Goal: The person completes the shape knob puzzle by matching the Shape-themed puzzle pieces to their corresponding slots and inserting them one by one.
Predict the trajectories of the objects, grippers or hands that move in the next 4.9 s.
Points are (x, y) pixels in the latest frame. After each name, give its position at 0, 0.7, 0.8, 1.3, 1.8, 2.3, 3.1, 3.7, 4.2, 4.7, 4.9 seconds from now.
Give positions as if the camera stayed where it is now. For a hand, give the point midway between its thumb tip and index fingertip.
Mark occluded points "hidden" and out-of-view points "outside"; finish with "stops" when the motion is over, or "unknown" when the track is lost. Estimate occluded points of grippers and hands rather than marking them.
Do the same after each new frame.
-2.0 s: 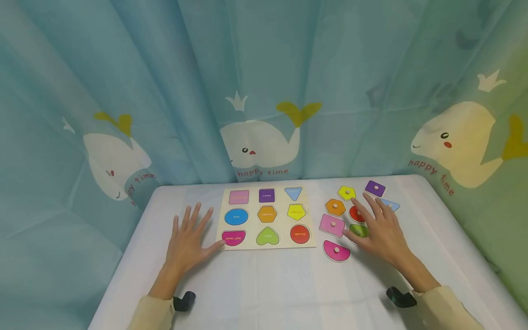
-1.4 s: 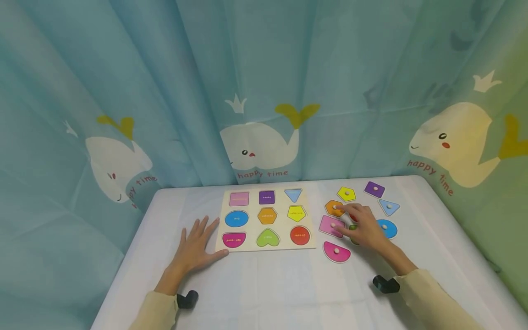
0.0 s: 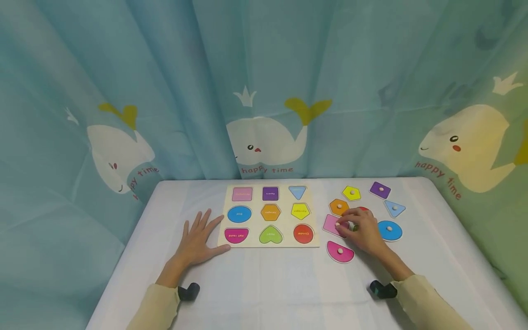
pink rectangle puzzle piece: (336, 225) (329, 209) (326, 205) (299, 192) (268, 189) (249, 192) (241, 195) stops
right hand: (338, 226) (331, 209) (328, 206) (301, 192) (269, 189) (250, 192) (242, 195) (242, 195) (244, 194) (266, 195) (280, 194)

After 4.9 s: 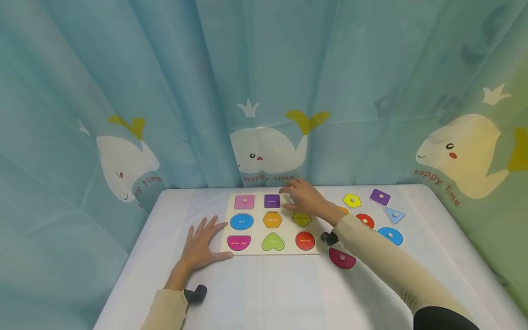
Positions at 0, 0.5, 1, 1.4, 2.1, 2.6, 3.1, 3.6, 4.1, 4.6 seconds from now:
purple square puzzle piece: (380, 197) (380, 197) (380, 197) (380, 197) (380, 195) (380, 195) (381, 196) (379, 192) (363, 189) (339, 187)
right hand: (282, 200) (320, 195) (363, 189) (382, 188) (384, 195) (384, 197) (385, 197) (382, 192) (366, 190) (341, 188)

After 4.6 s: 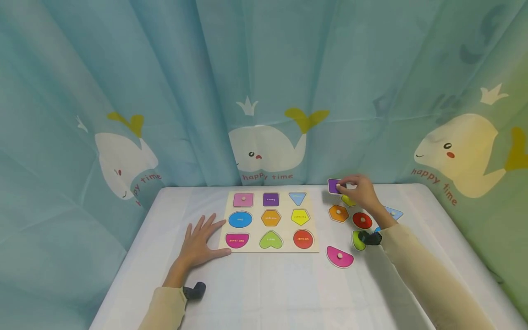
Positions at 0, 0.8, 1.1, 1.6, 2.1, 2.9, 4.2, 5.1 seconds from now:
purple square puzzle piece: (337, 186) (285, 192) (274, 197) stops
right hand: (339, 187) (286, 192) (275, 196) (271, 198) (270, 199) (271, 199) (313, 202) (379, 203)

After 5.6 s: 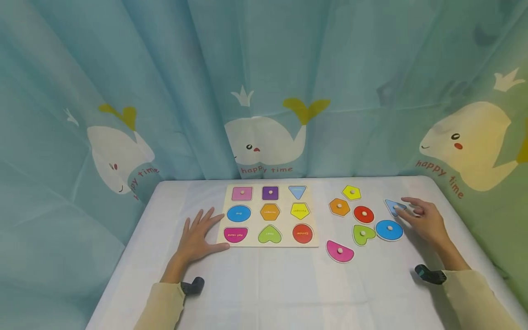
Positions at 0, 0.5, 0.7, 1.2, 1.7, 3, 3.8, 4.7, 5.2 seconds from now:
light blue triangle puzzle piece: (395, 207) (394, 207) (395, 206) (395, 207) (395, 207) (361, 187) (312, 185) (297, 191) (297, 191)
right hand: (400, 205) (399, 208) (398, 209) (399, 208) (399, 208) (365, 188) (314, 186) (299, 192) (298, 192)

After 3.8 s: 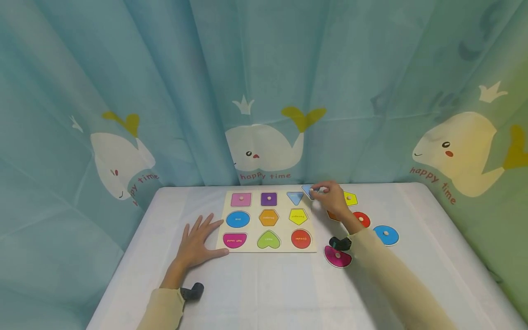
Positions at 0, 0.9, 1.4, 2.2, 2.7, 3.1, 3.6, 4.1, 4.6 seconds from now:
light blue triangle puzzle piece: (310, 191) (296, 197) stops
right hand: (312, 192) (297, 197) (296, 197) (296, 198) (303, 201) (321, 204) (353, 211) (377, 219) (386, 228)

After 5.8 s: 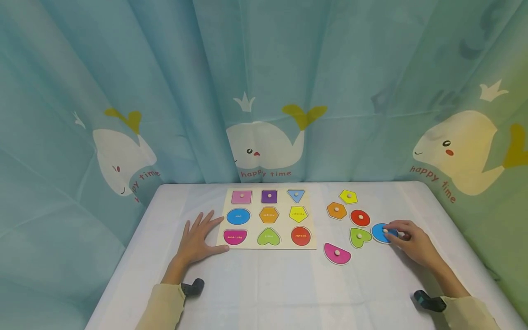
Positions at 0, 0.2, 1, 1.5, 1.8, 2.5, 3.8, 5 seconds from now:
blue oval puzzle piece: (384, 233) (385, 232) (385, 226) (366, 211) (350, 204) (303, 196) (242, 213) (239, 216)
right hand: (385, 232) (385, 232) (386, 225) (368, 211) (352, 204) (304, 196) (242, 211) (237, 215)

